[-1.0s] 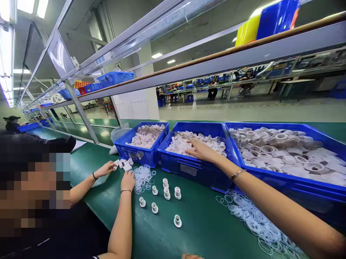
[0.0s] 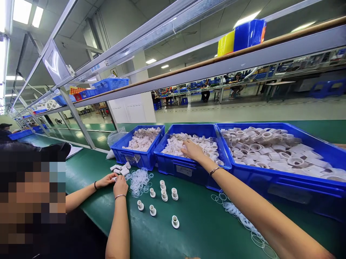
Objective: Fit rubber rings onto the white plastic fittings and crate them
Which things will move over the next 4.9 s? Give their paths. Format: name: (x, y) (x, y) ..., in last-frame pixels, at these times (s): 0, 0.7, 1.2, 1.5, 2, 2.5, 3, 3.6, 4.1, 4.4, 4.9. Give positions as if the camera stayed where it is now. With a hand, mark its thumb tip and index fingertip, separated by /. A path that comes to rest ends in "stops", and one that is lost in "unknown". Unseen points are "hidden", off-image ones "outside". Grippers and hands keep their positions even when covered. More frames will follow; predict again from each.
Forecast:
white plastic fitting: hidden hidden (221, 236) (238, 233) (294, 247) (271, 241) (259, 232) (268, 257) outside outside outside
translucent rubber ring: hidden hidden hidden hidden hidden hidden (255, 237) (243, 249) outside outside outside
left hand: (130, 176)/(133, 169) (178, 224)/(183, 224) (226, 252)/(245, 258) unknown
right hand: (182, 148)/(183, 145) (193, 147)/(192, 146) (222, 242)/(223, 246) (235, 236)/(236, 240) (280, 228)/(273, 229) (267, 236)/(261, 238) (256, 228)/(255, 228) (249, 247)/(252, 257) outside outside outside

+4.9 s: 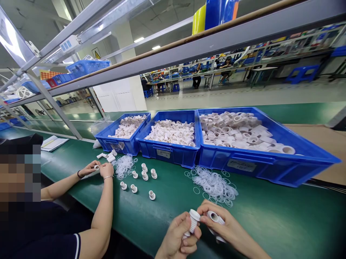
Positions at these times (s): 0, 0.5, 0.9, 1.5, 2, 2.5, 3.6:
white plastic fitting: (193, 220) (134, 202) stops
white plastic fitting: (187, 234) (161, 227) (142, 222) (179, 221) (189, 224) (189, 220) hidden
white plastic fitting: (213, 217) (215, 207) (202, 198) (210, 208) (209, 223) (207, 220) (207, 210)
white plastic fitting: (220, 237) (220, 226) (219, 226) (218, 225) hidden hidden (214, 231)
translucent rubber ring: hidden hidden (196, 190) (198, 204) (194, 221) (191, 218) hidden
left hand: (191, 216)/(194, 223) (138, 203)/(140, 204) (123, 165)/(124, 165) (182, 215)/(182, 212) (200, 226)/(195, 216) (192, 219)/(188, 216) (169, 193)/(166, 186)
right hand: (198, 214)/(197, 220) (203, 202)/(205, 209) (208, 199)/(200, 196) (202, 205)/(204, 214) (196, 219)/(200, 229) (194, 219)/(195, 221) (199, 209)/(197, 208)

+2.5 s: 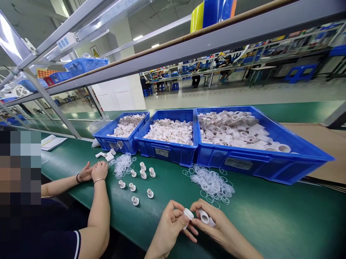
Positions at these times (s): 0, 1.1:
white plastic fitting: (204, 217) (204, 208)
left hand: (189, 216)/(185, 213) (167, 192)/(164, 184)
right hand: (192, 217)/(193, 218) (197, 206)/(194, 206)

